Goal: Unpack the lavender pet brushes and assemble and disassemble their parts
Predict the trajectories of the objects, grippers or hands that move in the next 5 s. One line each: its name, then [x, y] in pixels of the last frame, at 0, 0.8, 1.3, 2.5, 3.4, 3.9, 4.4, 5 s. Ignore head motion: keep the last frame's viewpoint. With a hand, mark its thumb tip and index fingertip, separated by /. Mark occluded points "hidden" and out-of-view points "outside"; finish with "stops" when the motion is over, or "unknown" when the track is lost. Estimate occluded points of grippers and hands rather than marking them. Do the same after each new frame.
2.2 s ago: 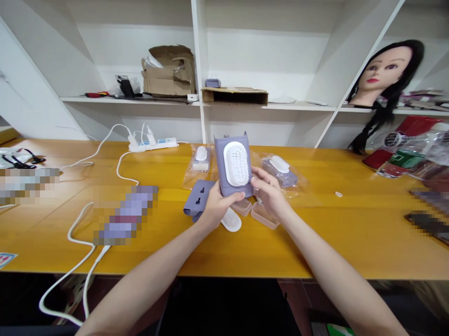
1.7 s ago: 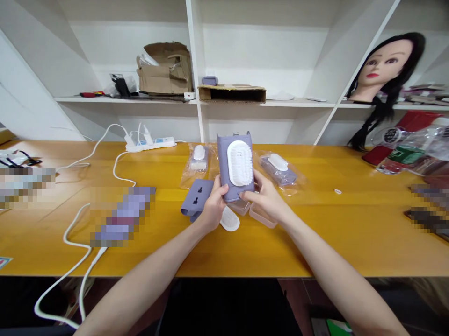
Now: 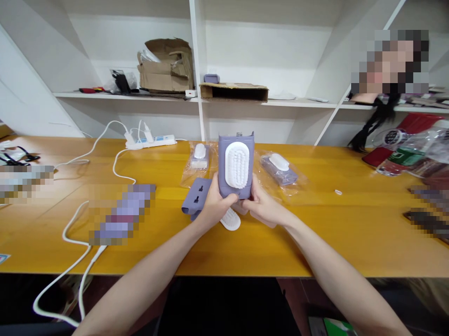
lavender pet brush with white oval bristle head: [236, 166] [237, 167] [262, 183] [263, 186] [263, 184] [258, 182] stops
left hand: [237, 193]/[232, 173] [236, 197]/[230, 173] [257, 212]/[253, 198] [263, 217]/[260, 203] [262, 217]/[254, 205] [258, 210]/[254, 194] [262, 213]/[241, 181] [259, 211]/[240, 185]
right hand: [240, 203]/[236, 171] [249, 177]/[245, 169] [288, 157]/[250, 158] [293, 157]/[252, 161] [298, 160]/[250, 163] [287, 164]/[248, 164] [272, 165]/[256, 163] [270, 167]/[256, 168]

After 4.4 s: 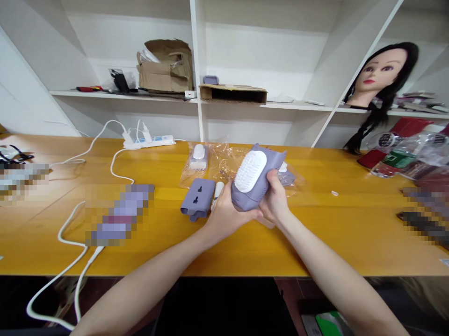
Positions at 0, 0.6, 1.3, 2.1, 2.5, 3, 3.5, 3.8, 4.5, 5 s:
lavender pet brush with white oval bristle head: [255, 177] [256, 180] [261, 179] [244, 179] [232, 175] [232, 172] [228, 173] [226, 172] [219, 178] [221, 183]
left hand: [261, 213]/[240, 182] [258, 212]/[239, 185] [253, 206]/[250, 192] [243, 194]/[243, 185] [225, 177]/[234, 174] [224, 179]/[225, 167] [218, 180]/[221, 170] [219, 181]/[218, 169] [204, 167]/[228, 161] [202, 164]/[232, 165]
right hand: [271, 166]/[255, 163] [269, 168]/[255, 169] [278, 165]/[252, 163] [258, 170]/[244, 171] [238, 201]/[233, 173] [234, 197]/[237, 163] [232, 201]/[237, 169] [226, 204]/[231, 186] [226, 212]/[236, 202] [227, 215]/[239, 211]

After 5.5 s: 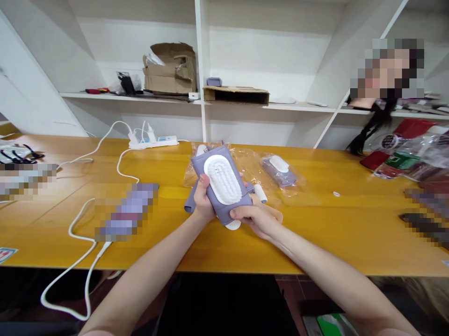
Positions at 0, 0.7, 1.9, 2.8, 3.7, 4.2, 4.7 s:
lavender pet brush with white oval bristle head: [222, 183] [244, 164] [241, 167] stops
left hand: [205, 171]/[232, 166] [244, 187]/[238, 166] [236, 183]/[232, 164] [245, 195]/[234, 163] [239, 195]/[233, 166] stops
right hand: [231, 214]/[241, 207] [242, 190]/[254, 195] [240, 193]/[240, 185] [242, 195]/[240, 179] unknown

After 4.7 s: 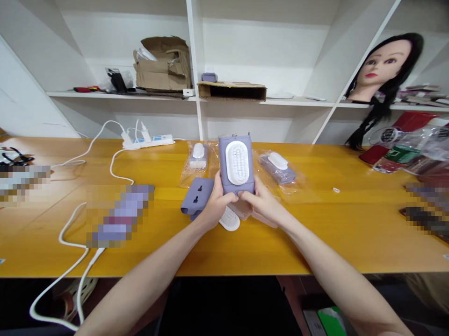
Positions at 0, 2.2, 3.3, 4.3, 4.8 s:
lavender pet brush with white oval bristle head: [236, 166] [239, 163] [253, 179] [258, 178] [255, 170]
left hand: [236, 197]/[229, 166] [244, 188]/[231, 161] [257, 212]/[249, 186] [256, 211]/[249, 201] [250, 196]/[245, 187]

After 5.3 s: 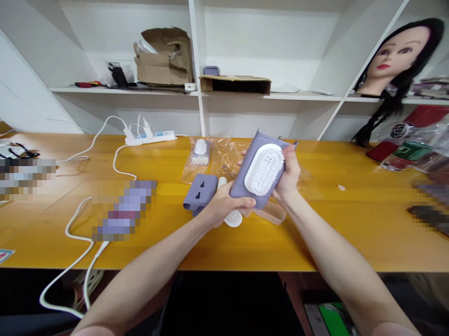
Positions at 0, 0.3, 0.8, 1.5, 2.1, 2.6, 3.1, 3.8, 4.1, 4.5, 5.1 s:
lavender pet brush with white oval bristle head: [262, 171] [258, 171] [235, 153] [239, 158] [238, 159] [235, 158] [238, 157] [225, 169] [220, 176] [221, 180] [222, 180]
left hand: [258, 201]/[251, 190] [261, 202]/[253, 196] [244, 180]/[240, 170] [238, 189]/[232, 168] [237, 194]/[234, 176] [233, 188]/[230, 170] [235, 187]/[229, 165] [210, 156]/[228, 153] [200, 154]/[231, 157] [203, 154]/[231, 157] [206, 153]/[232, 158]
right hand: [289, 139]/[248, 140] [282, 133]/[243, 142] [252, 169]/[241, 161] [240, 185]/[243, 166] [240, 188]/[242, 179] [236, 188]/[242, 185] [232, 191]/[231, 179] [231, 200]/[241, 195] [229, 207]/[242, 204] [227, 215]/[241, 209] [228, 217]/[241, 208]

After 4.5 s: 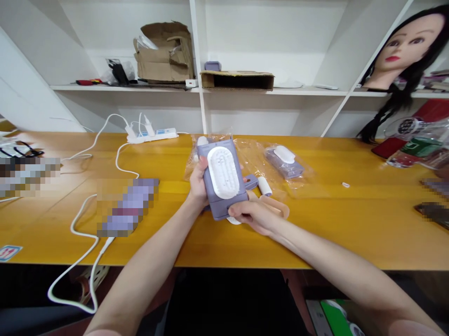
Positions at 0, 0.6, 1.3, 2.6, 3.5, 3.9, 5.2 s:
lavender pet brush with white oval bristle head: [223, 177] [225, 177] [244, 157] [229, 175] [226, 174] [227, 173] [222, 157]
left hand: [205, 151]/[233, 154] [208, 150]/[235, 156] [239, 176]/[240, 159] [223, 157]/[243, 160] [213, 154]/[239, 159] [218, 151]/[241, 155] [237, 161]/[240, 164]
right hand: [230, 212]/[244, 206] [231, 214]/[244, 205] [243, 191]/[255, 190] [234, 208]/[248, 205] [234, 210]/[247, 207] [232, 207]/[247, 207] [233, 183]/[238, 176]

